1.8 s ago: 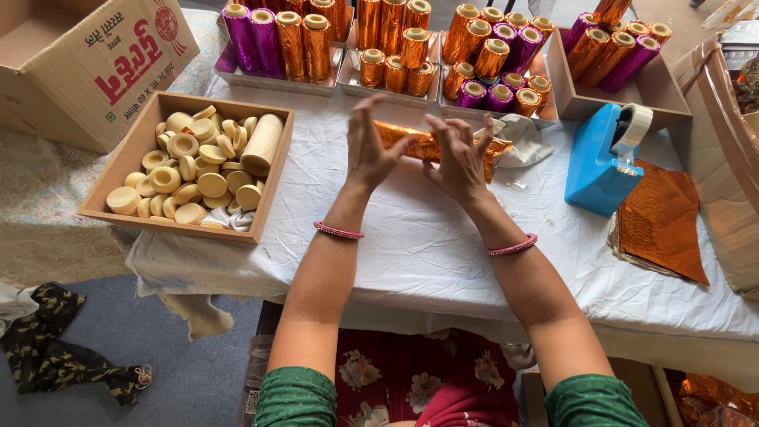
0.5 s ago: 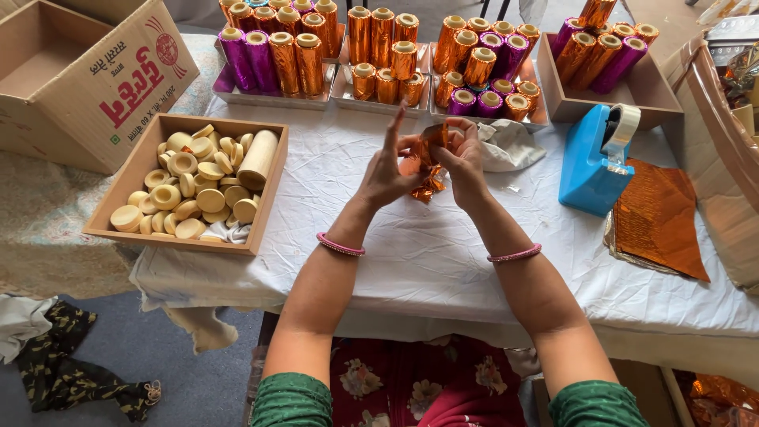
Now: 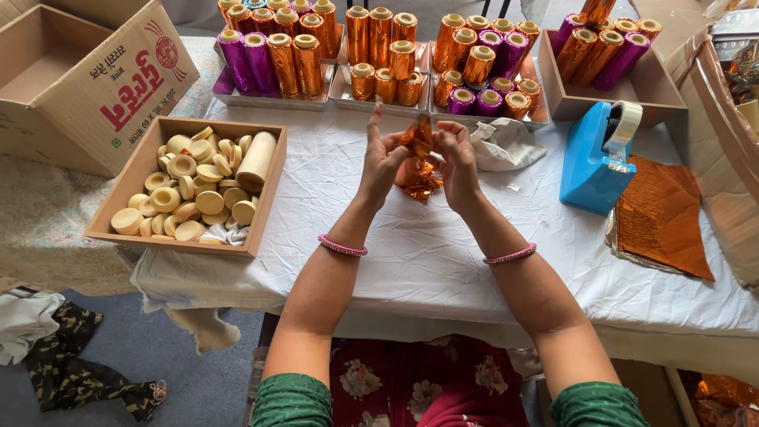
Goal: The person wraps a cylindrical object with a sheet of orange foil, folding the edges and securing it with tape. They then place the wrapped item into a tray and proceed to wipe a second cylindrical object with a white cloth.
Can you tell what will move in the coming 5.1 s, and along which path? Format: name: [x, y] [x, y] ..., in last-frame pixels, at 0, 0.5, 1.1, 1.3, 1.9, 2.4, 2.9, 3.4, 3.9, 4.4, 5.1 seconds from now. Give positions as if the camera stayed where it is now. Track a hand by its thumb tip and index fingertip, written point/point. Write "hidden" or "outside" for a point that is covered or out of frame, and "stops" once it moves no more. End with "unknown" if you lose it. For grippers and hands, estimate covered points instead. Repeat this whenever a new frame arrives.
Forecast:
orange foil-wrapped cylinder: [414, 164] [417, 168] [419, 172] [421, 173] [429, 175] [423, 177] [421, 174] stops
left hand: [406, 147]/[376, 105] [418, 147]/[380, 107] [414, 143]/[390, 107] [421, 150]/[389, 107] [438, 161]/[402, 106] [421, 158]/[396, 109] [425, 168]/[405, 109] [433, 166]/[409, 113] [424, 160]/[414, 119] [430, 169]/[426, 124] [428, 159]/[402, 109]
right hand: [439, 136]/[443, 124] [430, 143]/[435, 130] [440, 146]/[440, 130] [438, 149]/[438, 135] [440, 150]/[436, 143] [428, 161]/[427, 153] [432, 155]/[428, 149] [433, 158]/[431, 152] [425, 165]/[426, 123] [428, 175]/[428, 145] [438, 149]/[440, 151]

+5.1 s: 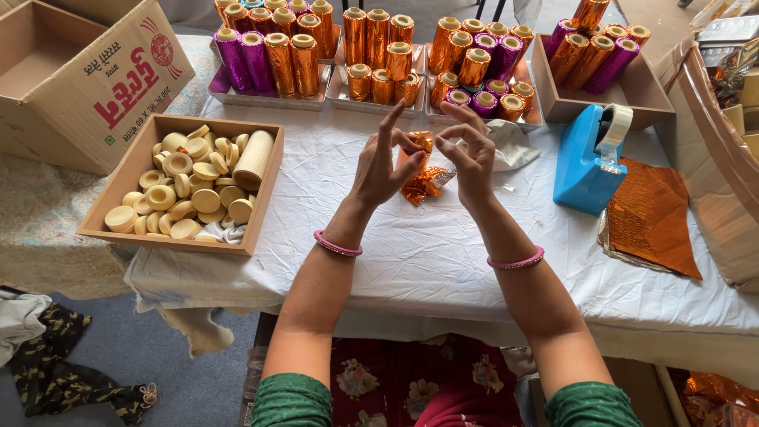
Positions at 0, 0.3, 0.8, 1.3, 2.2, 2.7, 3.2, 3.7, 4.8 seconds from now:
left hand: [425, 153]/[399, 103] [411, 138]/[407, 123] [414, 139]/[412, 133] [426, 147]/[419, 140] [420, 157]/[411, 119] [421, 156]/[402, 106] [435, 160]/[409, 107] [431, 157]/[420, 117] [436, 163]/[417, 115]
right hand: [435, 143]/[436, 146] [440, 139]/[425, 136] [419, 145]/[423, 130] [425, 140]/[429, 147] [424, 156]/[435, 107] [449, 139]/[438, 148] [441, 141]/[431, 151] [425, 150]/[430, 147] [427, 155]/[433, 151]

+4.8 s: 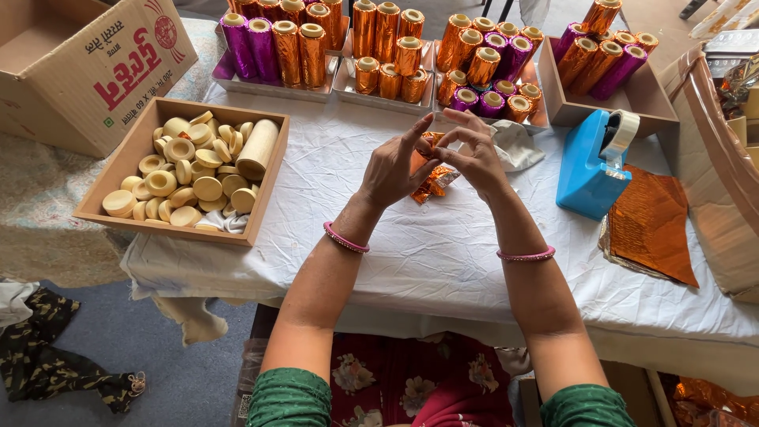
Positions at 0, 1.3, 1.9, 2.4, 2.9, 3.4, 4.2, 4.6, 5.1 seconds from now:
orange foil-wrapped cylinder: [426, 164] [412, 128] [410, 131] [415, 130] [413, 139] [417, 141] [420, 127] [420, 138] [428, 148]
left hand: [442, 163]/[427, 114] [391, 127]/[326, 96] [409, 146]/[386, 99] [382, 137]/[389, 99] [378, 141]/[389, 99] [386, 135]/[397, 108] [397, 153]/[380, 95] [429, 174]/[411, 124] [439, 168]/[409, 106]
right hand: [433, 155]/[439, 151] [408, 154]/[393, 170] [412, 159]/[448, 128] [422, 157]/[436, 140] [416, 164]/[446, 116] [452, 134]/[453, 125] [462, 125]/[470, 122] [426, 158]/[434, 143] [429, 158]/[456, 133]

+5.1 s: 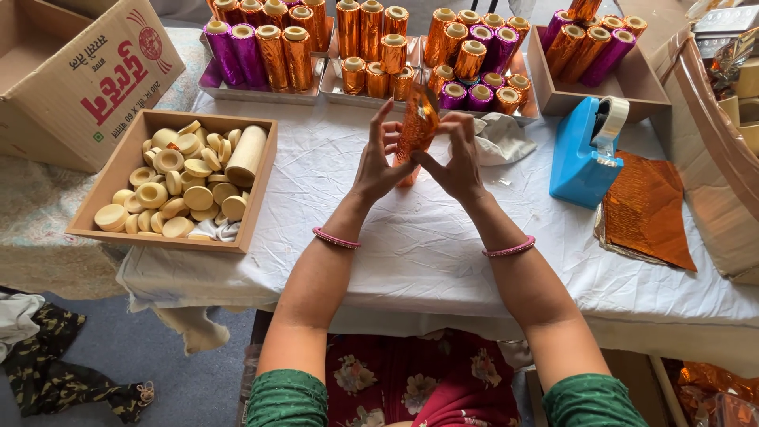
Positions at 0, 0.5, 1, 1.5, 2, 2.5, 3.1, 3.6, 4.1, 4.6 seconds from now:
left hand: [424, 161]/[390, 101] [420, 160]/[389, 97] [422, 161]/[402, 104] [424, 163]/[387, 99] [424, 157]/[375, 93] [423, 169]/[385, 97] [420, 164]/[385, 95] [422, 165]/[385, 96] [425, 165]/[385, 94] [427, 165]/[391, 97]
right hand: [412, 152]/[438, 126] [409, 157]/[424, 135] [410, 158]/[419, 139] [413, 153]/[422, 139] [411, 151]/[426, 138] [406, 158]/[417, 146] [408, 159]/[416, 144] [408, 158]/[424, 132] [408, 158]/[428, 139] [408, 159]/[420, 140]

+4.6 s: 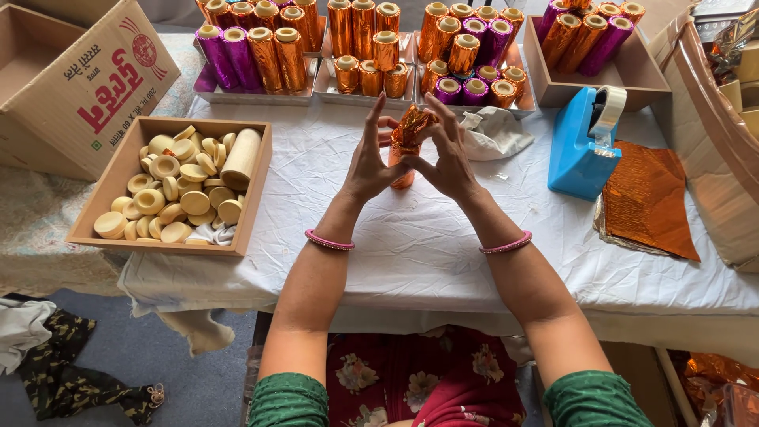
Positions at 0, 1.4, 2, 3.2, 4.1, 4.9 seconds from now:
orange foil-wrapped cylinder: [404, 152] [404, 157] [403, 159] [406, 155] [432, 138] [415, 143]
round wooden cap: hidden hidden hidden hidden [243, 210] [361, 105]
left hand: [422, 164]/[382, 97] [414, 156]/[400, 110] [415, 154]/[405, 112] [417, 159]/[403, 114] [437, 155]/[441, 116] [429, 162]/[426, 129]
right hand: [401, 159]/[413, 139] [398, 157]/[407, 144] [397, 156]/[410, 141] [403, 154]/[408, 145] [253, 209]/[235, 196] [359, 117]/[357, 105]

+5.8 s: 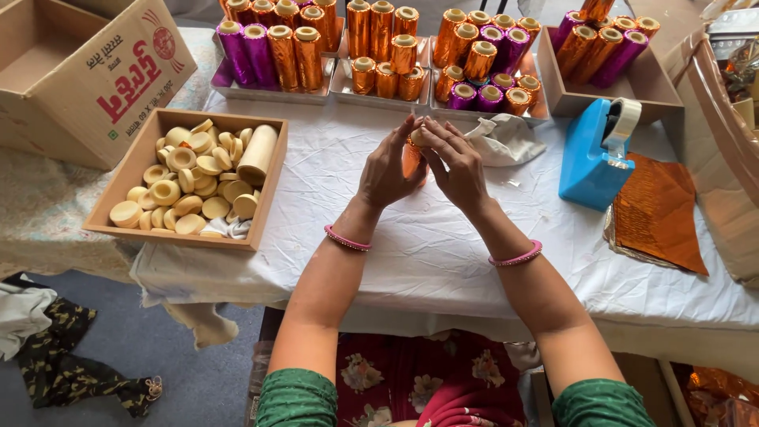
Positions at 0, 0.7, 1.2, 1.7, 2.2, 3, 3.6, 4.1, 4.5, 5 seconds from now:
orange foil-wrapped cylinder: [414, 159] [412, 157] [412, 161] [414, 157] [416, 157] [419, 149] [419, 159] [416, 154] [433, 150] [596, 27]
round wooden cap: [421, 136] [419, 133] [419, 136] [420, 139] [423, 137] [423, 133] [422, 139] [420, 137] [443, 130] [606, 2]
left hand: [425, 159]/[407, 112] [426, 159]/[411, 113] [423, 157]/[416, 117] [424, 157]/[416, 114] [427, 155]/[418, 114] [435, 161]/[444, 130] [438, 153]/[411, 107] [431, 159]/[404, 110] [424, 171]/[403, 116] [422, 154]/[388, 113]
right hand: [422, 148]/[421, 129] [421, 146]/[419, 132] [417, 151]/[419, 128] [418, 150]/[421, 127] [418, 152]/[432, 119] [421, 165]/[446, 118] [435, 151]/[438, 122] [424, 158]/[426, 132] [432, 152]/[450, 124] [580, 18]/outside

